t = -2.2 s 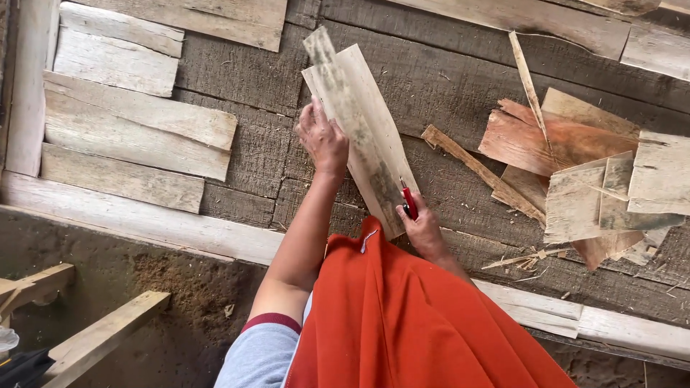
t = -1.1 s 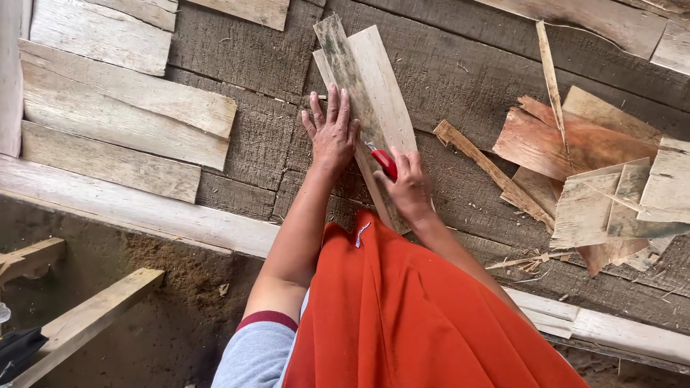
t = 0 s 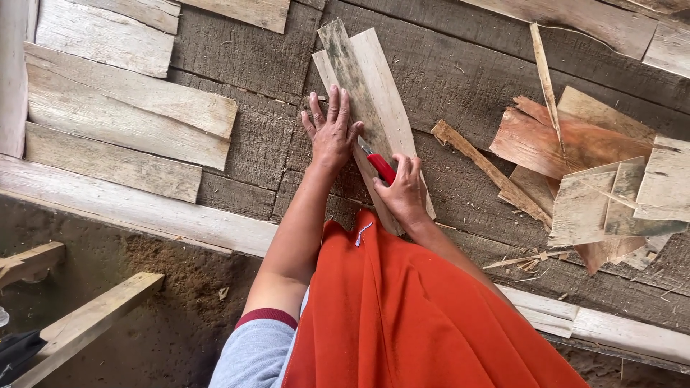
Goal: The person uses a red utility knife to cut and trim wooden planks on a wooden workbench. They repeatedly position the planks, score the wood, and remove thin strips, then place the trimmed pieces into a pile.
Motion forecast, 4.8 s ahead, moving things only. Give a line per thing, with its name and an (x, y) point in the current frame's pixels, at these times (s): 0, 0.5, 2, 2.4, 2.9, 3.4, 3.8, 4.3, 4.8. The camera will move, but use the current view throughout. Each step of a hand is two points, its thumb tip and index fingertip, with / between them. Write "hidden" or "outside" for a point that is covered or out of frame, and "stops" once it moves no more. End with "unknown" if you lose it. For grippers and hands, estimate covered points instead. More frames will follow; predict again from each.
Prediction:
red utility knife: (381, 167) (380, 168) (426, 214) (427, 214) (427, 213) (427, 212) (427, 173) (368, 71) (358, 65)
narrow gray-stained wooden slat: (364, 121) (364, 120) (381, 151) (380, 150) (380, 149) (378, 144) (371, 133) stops
left hand: (362, 125)/(346, 93) (363, 125)/(347, 92) (375, 161)/(365, 109) (376, 161)/(364, 108) (376, 160)/(363, 108) (377, 161)/(364, 107) (373, 165)/(362, 111) (371, 165)/(358, 100) (370, 163)/(358, 100)
right hand: (376, 183)/(394, 156) (375, 184)/(394, 159) (419, 229)/(427, 207) (421, 228)/(426, 208) (420, 229)/(426, 207) (422, 228)/(427, 206) (422, 190)/(425, 167) (374, 98)/(368, 59) (367, 94)/(360, 58)

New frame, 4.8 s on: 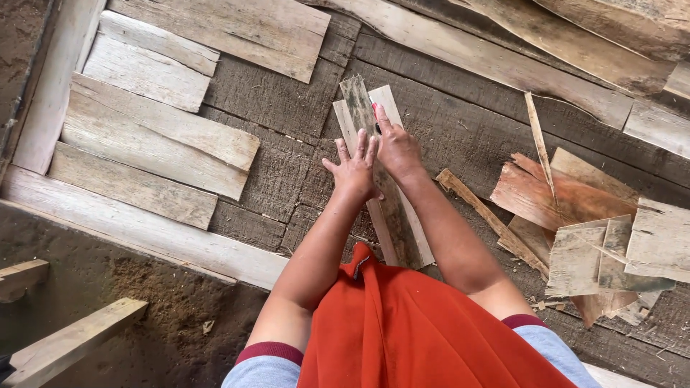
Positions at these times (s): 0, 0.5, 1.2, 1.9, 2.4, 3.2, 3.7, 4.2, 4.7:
red utility knife: (376, 113) (385, 133) (397, 167) (404, 187) (406, 195) (414, 215) (418, 233) (422, 242) (428, 264)
left hand: (381, 202)/(373, 143) (380, 201)/(374, 142) (381, 201)/(375, 142) (380, 198)/(380, 158) (385, 208)/(380, 157) (389, 222)/(390, 174) (389, 217)/(388, 176) (398, 241)/(394, 192) (398, 240)/(389, 189)
right hand: (382, 139)/(378, 108) (389, 161)/(387, 129) (399, 195)/(398, 163) (407, 213)/(403, 181) (408, 220)/(406, 189) (420, 237)/(416, 206) (423, 254)/(419, 224) (429, 259)/(422, 229) (431, 284)/(426, 253)

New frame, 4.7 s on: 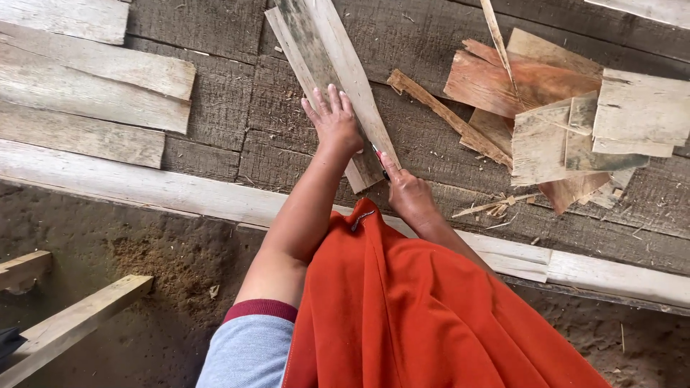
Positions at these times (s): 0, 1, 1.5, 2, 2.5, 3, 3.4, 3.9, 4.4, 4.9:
red utility knife: (379, 156) (394, 185) (399, 192) (417, 128) (433, 160) stops
narrow gray-stained wooden slat: (332, 82) (332, 82) (332, 82) (332, 82) (332, 82) (330, 84) (345, 62) (367, 64) stops
wide pale veneer plank: (307, 78) (307, 78) (307, 78) (307, 78) (307, 78) (310, 85) (330, 95) (336, 94) (308, 114) (266, 176)
thin pale tapered veneer strip: hidden (356, 79) (356, 79) (356, 79) (362, 36) (401, 54) stops
left hand: (357, 149)/(340, 96) (355, 146)/(344, 92) (359, 150)/(342, 96) (362, 155)/(343, 95) (365, 154)/(345, 94) (328, 119)/(308, 90) (332, 112)/(307, 91) (327, 114)/(313, 98) (307, 121)/(303, 118) (215, 178)/(182, 168)
right hand: (394, 187)/(385, 156) (413, 218)/(401, 183) (416, 225)/(401, 197) (412, 151)/(430, 116) (385, 121)/(390, 109) (349, 163)/(357, 127) (375, 140)/(377, 107) (349, 157)/(363, 114) (348, 151)/(341, 127) (324, 169)/(307, 158)

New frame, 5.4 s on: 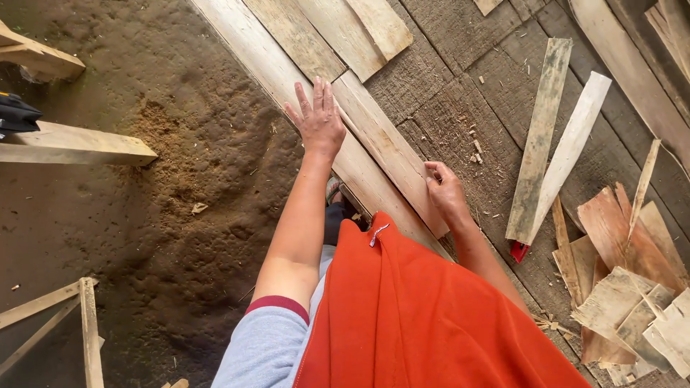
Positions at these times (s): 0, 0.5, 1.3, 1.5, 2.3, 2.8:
left hand: (334, 109)/(327, 85) (343, 109)/(331, 87) (386, 140)/(380, 111) (412, 174)/(410, 143) (410, 174)/(413, 143) (409, 164)/(408, 135)
right hand: (428, 183)/(423, 165) (423, 181)/(421, 167) (441, 194)/(444, 182) (441, 202)/(449, 195) (442, 198)/(451, 193) (430, 195)/(438, 182)

